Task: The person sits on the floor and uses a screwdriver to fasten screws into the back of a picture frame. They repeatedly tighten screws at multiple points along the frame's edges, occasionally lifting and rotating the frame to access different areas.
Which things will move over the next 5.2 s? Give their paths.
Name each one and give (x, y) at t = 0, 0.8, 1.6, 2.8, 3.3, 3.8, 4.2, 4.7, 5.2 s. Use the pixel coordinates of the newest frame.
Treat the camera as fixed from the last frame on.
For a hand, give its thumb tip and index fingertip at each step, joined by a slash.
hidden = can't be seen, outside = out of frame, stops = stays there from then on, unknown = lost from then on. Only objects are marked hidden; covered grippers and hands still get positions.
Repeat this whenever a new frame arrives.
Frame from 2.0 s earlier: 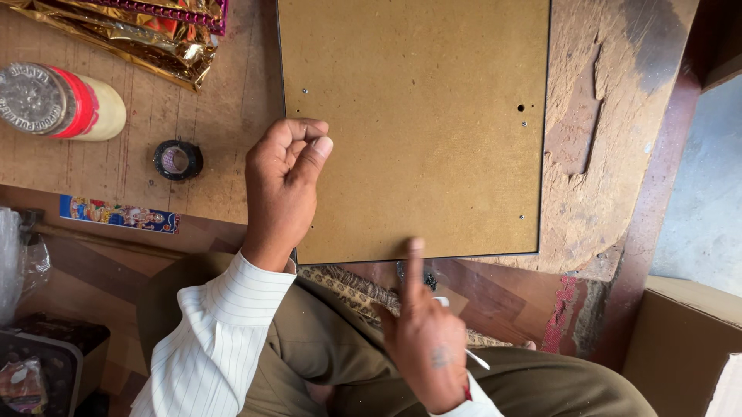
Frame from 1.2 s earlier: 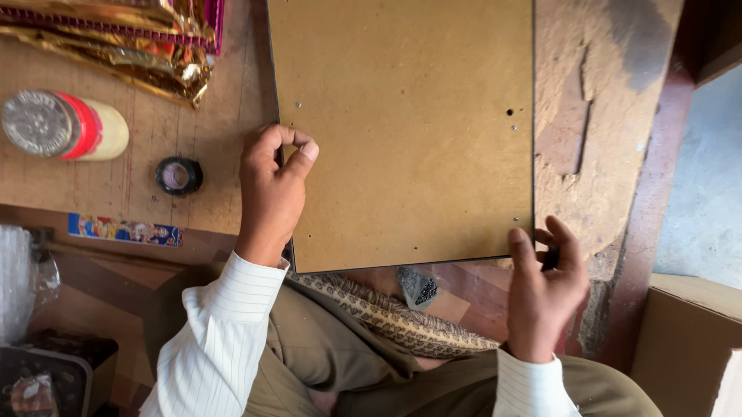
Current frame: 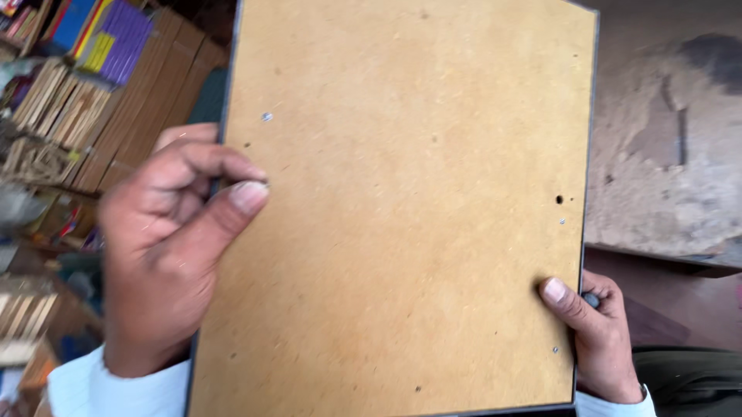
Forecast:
picture frame with brown hardboard back: (412, 180) (396, 182) (507, 164) (517, 161) (510, 158) (509, 158) (509, 160) (497, 164) (500, 157)
black-handled screwdriver: (590, 301) (579, 302) (658, 211) (598, 277) (584, 280) (580, 279) (579, 278) (560, 268) (559, 252)
small metal screw: (263, 181) (245, 198) hidden hidden hidden hidden hidden hidden hidden
left hand: (241, 210)/(233, 198) (241, 208)/(229, 197) (434, 196)/(428, 194) (544, 246)/(542, 247) (538, 250)/(537, 247) (533, 247)/(532, 244) (532, 249)/(531, 246) (523, 240)/(522, 239) (530, 224)/(529, 221)
right hand: (551, 286)/(528, 279) (536, 293)/(519, 282) (604, 210)/(641, 200) (569, 256)/(567, 264) (556, 257)/(551, 265) (553, 255)/(550, 263) (550, 260)/(545, 267) (538, 250)/(537, 258) (540, 235)/(536, 243)

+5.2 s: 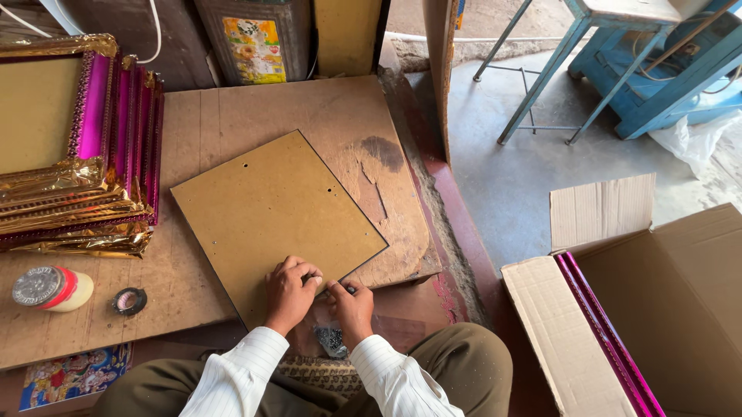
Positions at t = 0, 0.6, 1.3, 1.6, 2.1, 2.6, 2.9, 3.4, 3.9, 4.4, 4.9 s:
picture frame with brown hardboard back: (278, 225) (287, 225) (299, 224) (300, 224) (303, 218) stops
black-handled screwdriver: (349, 288) (368, 292) (382, 300) (388, 296) (405, 301) (419, 288) (396, 291) (389, 289) (388, 289) (396, 290) (396, 287)
left hand: (321, 275)/(319, 273) (325, 283)/(323, 279) (347, 291)/(344, 291) (353, 290)/(351, 291) (354, 276)/(352, 278) (356, 277)/(356, 280) (358, 275)/(358, 280) (356, 279)/(366, 279) stops
right hand: (331, 280)/(331, 288) (349, 282)/(355, 285) (359, 291)/(363, 288) (366, 290)/(367, 288) (406, 269)/(404, 260) (417, 282)/(426, 254) (395, 293)/(396, 273) (397, 294)/(396, 277) (394, 294)/(393, 278) (392, 290)/(407, 272) (392, 287)/(400, 283)

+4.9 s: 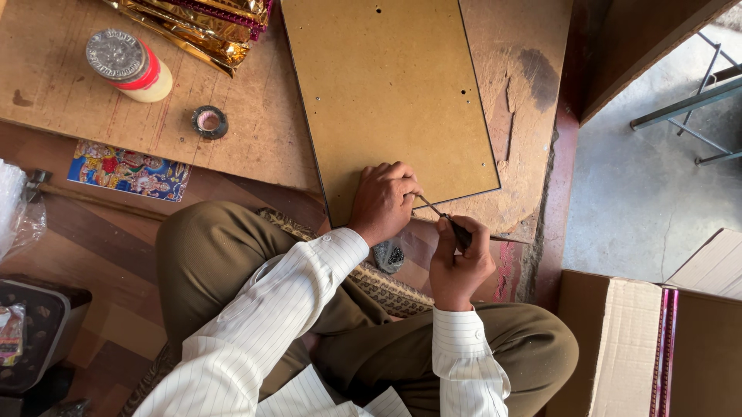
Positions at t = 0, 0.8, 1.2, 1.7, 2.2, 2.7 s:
picture frame with brown hardboard back: (390, 104) (395, 102) (394, 103) (393, 103) (404, 104) (415, 104)
black-handled screwdriver: (450, 222) (459, 214) (463, 209) (465, 212) (459, 210) (469, 206)
left hand: (411, 192)/(416, 198) (415, 192)/(421, 193) (413, 190)/(423, 195) (413, 188)/(421, 194) (423, 193)/(433, 198) (433, 197)/(445, 199)
right hand: (445, 220)/(456, 221) (457, 214)/(484, 193) (461, 205)/(469, 206) (456, 208)/(472, 219) (469, 228)/(460, 211) (477, 209)/(472, 209)

